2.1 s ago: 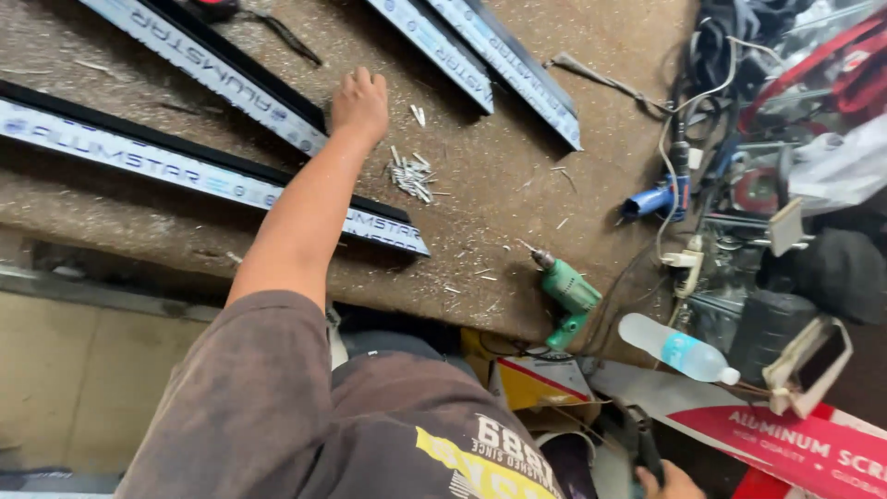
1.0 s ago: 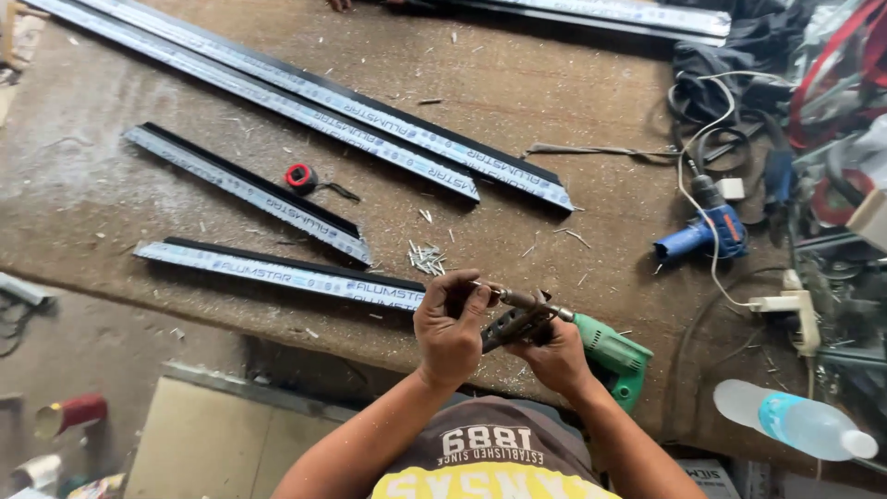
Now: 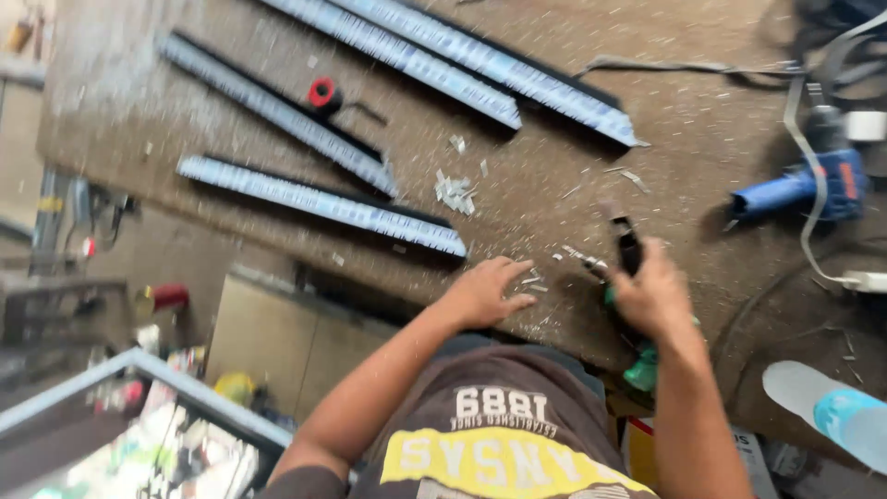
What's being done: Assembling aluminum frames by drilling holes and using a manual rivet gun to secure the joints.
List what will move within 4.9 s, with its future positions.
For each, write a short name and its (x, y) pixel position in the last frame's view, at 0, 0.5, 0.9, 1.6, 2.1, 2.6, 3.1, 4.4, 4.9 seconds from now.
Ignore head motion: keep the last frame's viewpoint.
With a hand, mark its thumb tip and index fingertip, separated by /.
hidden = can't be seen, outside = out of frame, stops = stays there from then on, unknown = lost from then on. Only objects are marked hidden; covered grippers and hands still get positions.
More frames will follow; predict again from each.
hand rivet gun with blue handles: (628, 256) (702, 259) (702, 259) (702, 259) (702, 259) (702, 259) (702, 259) (702, 259) hidden
green electric drill: (635, 347) (650, 312) (668, 311) stops
short mitred aluminum profile: (322, 205) (309, 190) (305, 186) (305, 186) (305, 186) (305, 186) (282, 197) (627, 205) (540, 238)
long mitred aluminum profile: (388, 50) (388, 50) (388, 50) (324, 59) (235, 197) (280, 233) (290, 250) (290, 250) (359, 243)
long mitred aluminum profile: (485, 58) (485, 58) (485, 58) (485, 58) (485, 58) (485, 58) (485, 58) (382, 43) hidden
small silver blind rivet: (596, 220) (678, 199) (678, 199) (678, 199) (678, 199) (678, 199) (678, 199) (678, 199) hidden
left hand: (530, 300)/(528, 263) (398, 242)/(396, 224) (435, 130)/(439, 93) (364, 93)/(369, 81) (361, 277)/(390, 243) (348, 279)/(368, 242) (336, 232)/(356, 200) (446, 118)/(458, 76) (458, 315)/(477, 271)
right hand: (619, 272)/(637, 255) (609, 308)/(633, 265) (554, 221)/(578, 204) (520, 212)/(535, 220) unknown

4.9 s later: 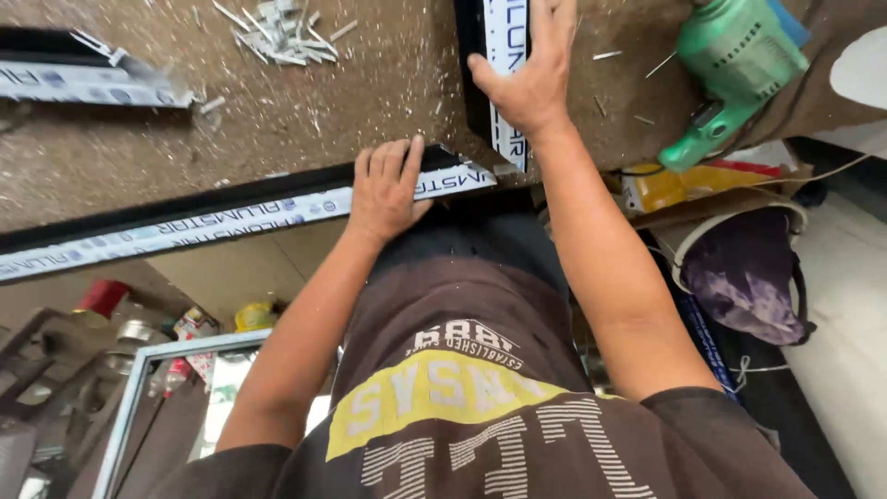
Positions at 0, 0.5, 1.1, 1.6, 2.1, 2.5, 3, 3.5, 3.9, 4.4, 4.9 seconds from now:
green electric drill: (739, 58) (739, 58) (739, 58) (716, 74) (634, 195) (572, 285) (479, 288) (483, 275) (483, 270) (496, 270) (493, 268)
short mitred aluminum profile: (499, 49) (496, 56) (477, 63) (456, 53) outside outside outside outside outside outside outside
long mitred aluminum profile: (229, 215) (245, 215) (237, 215) (222, 233) (411, 201) (360, 251) (439, 249) (457, 250) (465, 241) (453, 242) (446, 235)
left hand: (426, 200)/(417, 139) (429, 197)/(422, 139) (441, 199)/(437, 138) (478, 212)/(496, 143) (476, 190)/(488, 134) (493, 189)/(516, 136) (498, 189)/(508, 158) (502, 190)/(510, 160) (501, 185)/(511, 159) (501, 183)/(504, 162) (494, 181)/(500, 161)
right hand: (472, 57)/outside (474, 68)/(523, 11) (461, 76)/(515, 24) (693, 97)/(774, 84) unknown

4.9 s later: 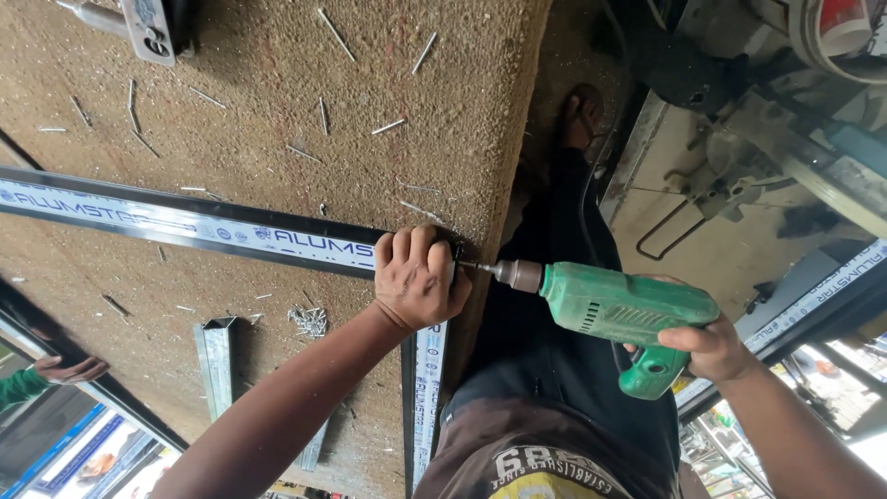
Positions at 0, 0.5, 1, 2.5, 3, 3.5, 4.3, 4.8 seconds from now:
hand rivet gun with blue handles: (152, 28) (152, 28) (152, 28) (262, 102) (528, 331) (524, 335) (504, 330) (511, 332)
green electric drill: (624, 308) (620, 306) (616, 299) (386, 135) stops
short mitred aluminum profile: (194, 225) (184, 223) (170, 232) (199, 222) (185, 230) (209, 239) (185, 245) (176, 231)
long mitred aluminum profile: (423, 395) (424, 392) (428, 395) outside (430, 405) (437, 408) (434, 419) (430, 403)
small silver blind rivet: (65, 4) (65, 4) (65, 4) (65, 84) hidden hidden hidden hidden
left hand: (461, 271)/(440, 257) (460, 271)/(440, 255) (458, 267)/(444, 250) (477, 259)/(463, 243) (471, 265)/(449, 252) (462, 265)/(448, 245) (468, 263)/(447, 258) (465, 267)/(447, 249)
right hand: (665, 336)/(625, 289) (659, 335)/(622, 293) (647, 336)/(629, 279) (399, 132)/(313, 24) (522, 347)/(505, 343) (497, 356)/(491, 334) (469, 339)/(479, 351) (508, 379)/(477, 342)

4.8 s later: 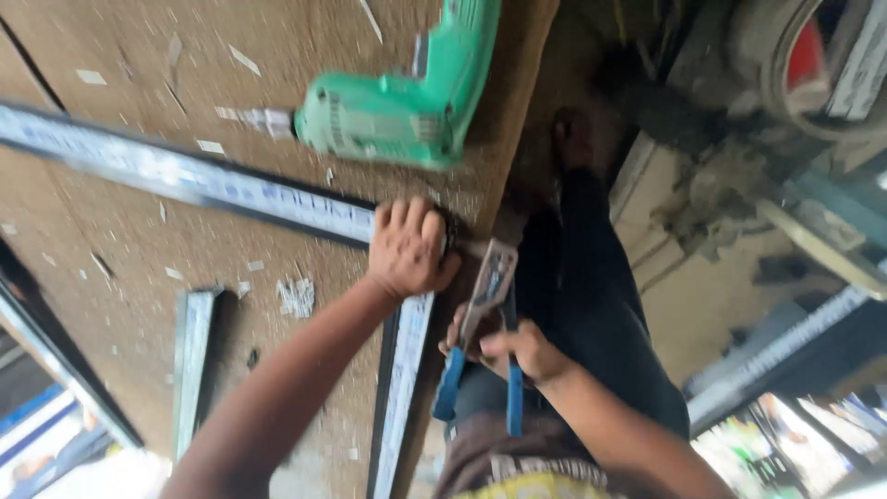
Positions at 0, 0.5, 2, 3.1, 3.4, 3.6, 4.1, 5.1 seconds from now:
hand rivet gun with blue handles: (485, 312) (497, 301) hidden hidden hidden hidden outside outside
green electric drill: (391, 116) (391, 116) (353, 151) (643, 337) (645, 330) (642, 317) (633, 304) (619, 296)
short mitred aluminum profile: (187, 179) (202, 178) (263, 185) (257, 191) (256, 191) (260, 187) (245, 176) (230, 177)
long mitred aluminum profile: (399, 395) (395, 396) (399, 362) (428, 366) stops
left hand: (450, 257)/(435, 237) (452, 255)/(435, 236) (430, 249)/(413, 224) (409, 215)/(390, 227) stops
right hand: (478, 363)/(452, 326) (502, 348)/(506, 347) (446, 143)/(363, 156) (677, 387)/(655, 316) (680, 379)/(653, 309) (675, 364)/(639, 302) (672, 340)/(627, 292) (684, 372)/(631, 315)

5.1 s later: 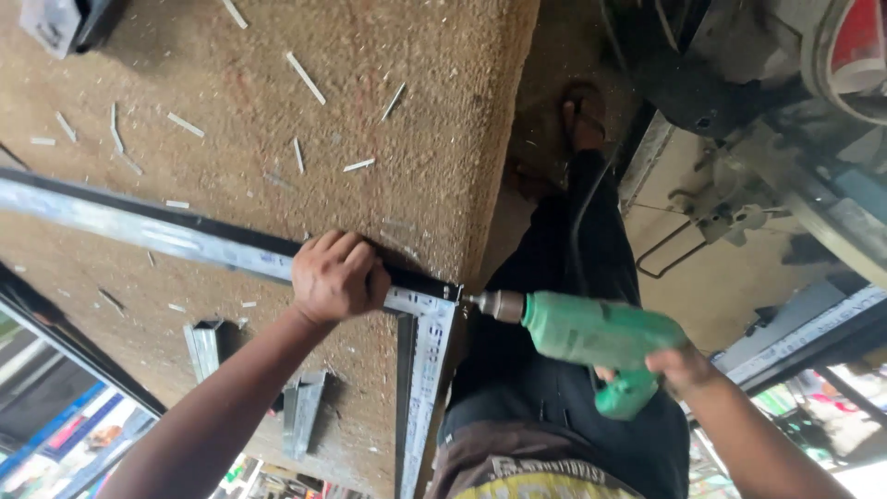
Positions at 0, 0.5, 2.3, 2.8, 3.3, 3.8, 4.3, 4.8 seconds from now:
hand rivet gun with blue handles: (67, 22) (67, 22) hidden hidden hidden (515, 368) (523, 362) (510, 358)
green electric drill: (603, 337) (534, 232) (375, 115) stops
short mitred aluminum profile: (180, 233) (138, 234) (168, 197) (168, 197) (168, 197) (215, 199) (207, 201) (194, 205)
left hand: (374, 258)/(361, 269) (345, 257)/(325, 262) unknown
right hand: (670, 424)/(619, 348) (565, 320)/(527, 273) unknown

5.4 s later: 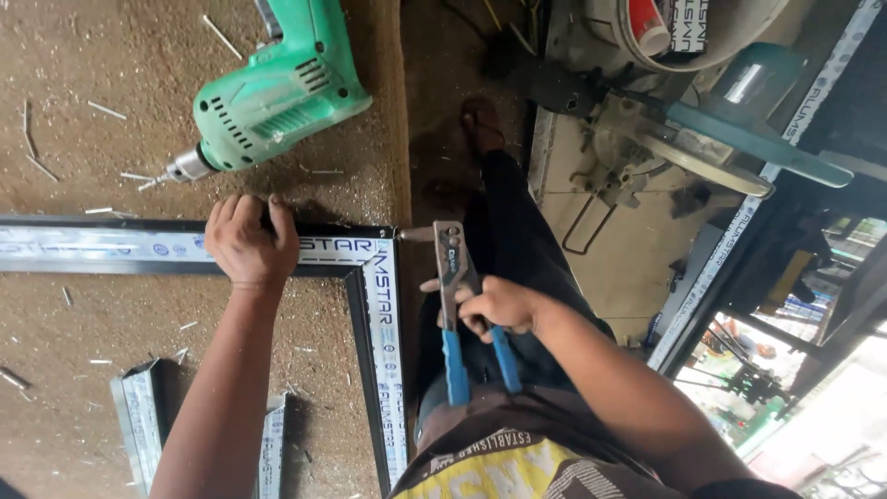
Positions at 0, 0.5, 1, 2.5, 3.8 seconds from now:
hand rivet gun with blue handles: (462, 294) (448, 304) (444, 306) (119, 69) hidden
short mitred aluminum profile: (125, 245) (112, 251) (125, 250) (174, 273) outside
long mitred aluminum profile: (381, 367) (381, 367) (381, 367) (381, 367) outside
left hand: (272, 203)/(264, 230) (268, 200)/(263, 224) (271, 204)/(262, 231) (307, 339)/(300, 343) outside
right hand: (456, 316)/(439, 314) (460, 329)/(450, 321) (420, 315)/(424, 319) (225, 115)/(150, 59) outside

